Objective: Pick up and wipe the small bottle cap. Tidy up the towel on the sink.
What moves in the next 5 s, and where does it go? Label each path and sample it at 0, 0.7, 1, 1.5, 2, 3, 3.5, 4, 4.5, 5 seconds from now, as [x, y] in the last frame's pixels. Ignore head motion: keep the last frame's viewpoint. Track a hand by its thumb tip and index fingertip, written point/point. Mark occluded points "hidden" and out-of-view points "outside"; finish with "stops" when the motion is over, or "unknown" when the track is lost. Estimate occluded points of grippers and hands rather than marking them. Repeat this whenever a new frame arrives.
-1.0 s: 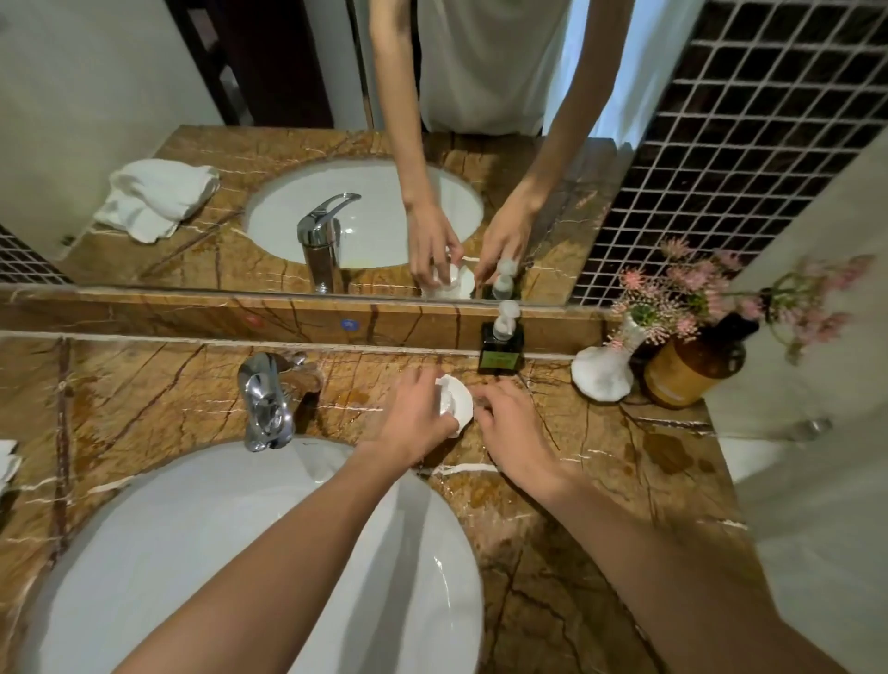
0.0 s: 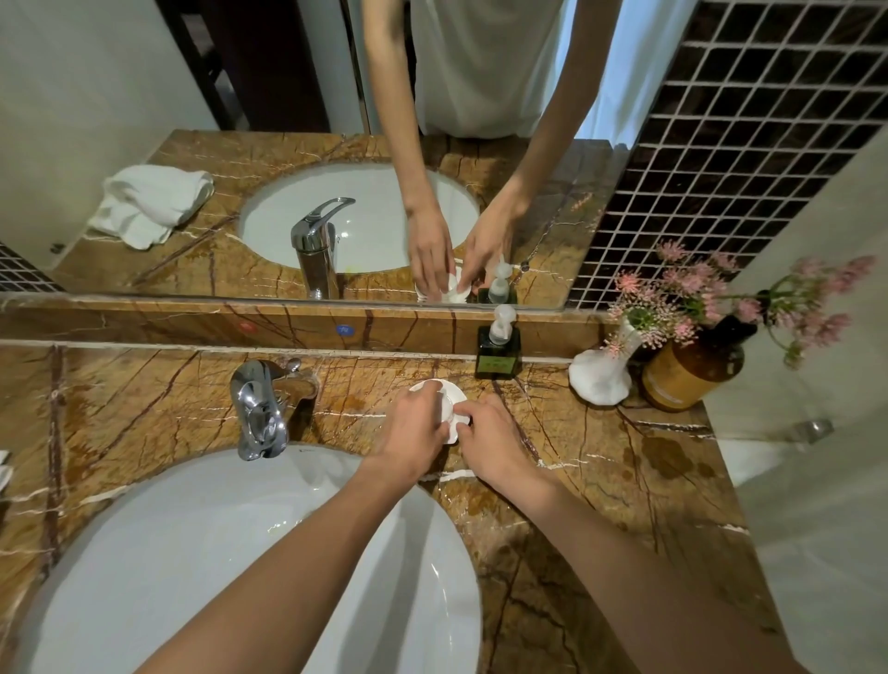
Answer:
white hand towel: [4, 472] [4, 472] [4, 472] [4, 472] [4, 472] outside outside outside outside outside
left hand: [445, 421]/[437, 386] [439, 439]/[430, 400] [351, 520]/[339, 467] outside outside outside outside outside outside outside
right hand: [462, 420]/[455, 402] [452, 428]/[443, 392] [378, 497]/[360, 452] outside/[59, 600] outside outside outside outside outside outside

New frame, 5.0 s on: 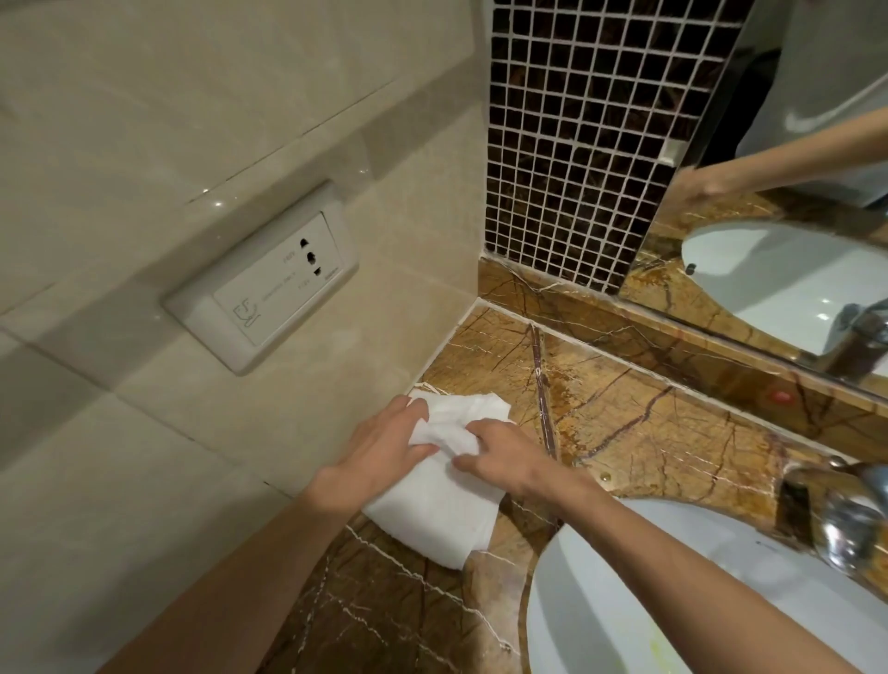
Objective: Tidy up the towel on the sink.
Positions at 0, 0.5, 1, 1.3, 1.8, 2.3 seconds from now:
white hand towel: [441, 479] [440, 477] [435, 464] [425, 459] [421, 455] [421, 452]
left hand: [437, 442]/[422, 424] [420, 433]/[398, 380] [440, 476]/[416, 439] [425, 494]/[418, 449] [436, 488]/[426, 458] [442, 517]/[427, 483]
right hand: [451, 461]/[455, 450] [445, 412]/[430, 380] [463, 444]/[469, 405] [449, 452]/[463, 411] [450, 456]/[458, 423] [456, 450]/[463, 431]

